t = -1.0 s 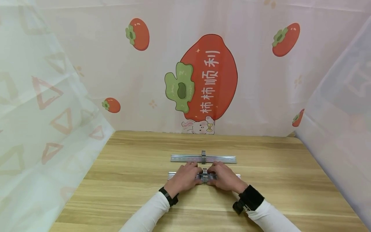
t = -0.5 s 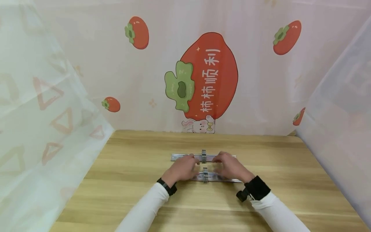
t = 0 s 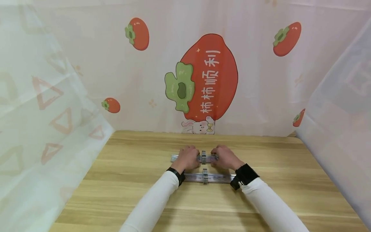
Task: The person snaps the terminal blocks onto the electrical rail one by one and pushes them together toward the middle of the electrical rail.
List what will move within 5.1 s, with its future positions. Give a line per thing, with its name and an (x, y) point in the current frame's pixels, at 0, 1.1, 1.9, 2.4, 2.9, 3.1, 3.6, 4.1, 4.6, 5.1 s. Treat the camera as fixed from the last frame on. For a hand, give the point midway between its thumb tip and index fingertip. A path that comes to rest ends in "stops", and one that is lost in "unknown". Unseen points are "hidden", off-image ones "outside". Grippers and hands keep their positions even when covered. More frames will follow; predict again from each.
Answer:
left hand: (197, 160) (197, 162) (200, 157) (201, 157) (199, 156) (196, 167) (196, 179) stops
right hand: (208, 160) (204, 162) (203, 158) (203, 158) (205, 157) (209, 168) (210, 179) (210, 177) (206, 177) (204, 178)

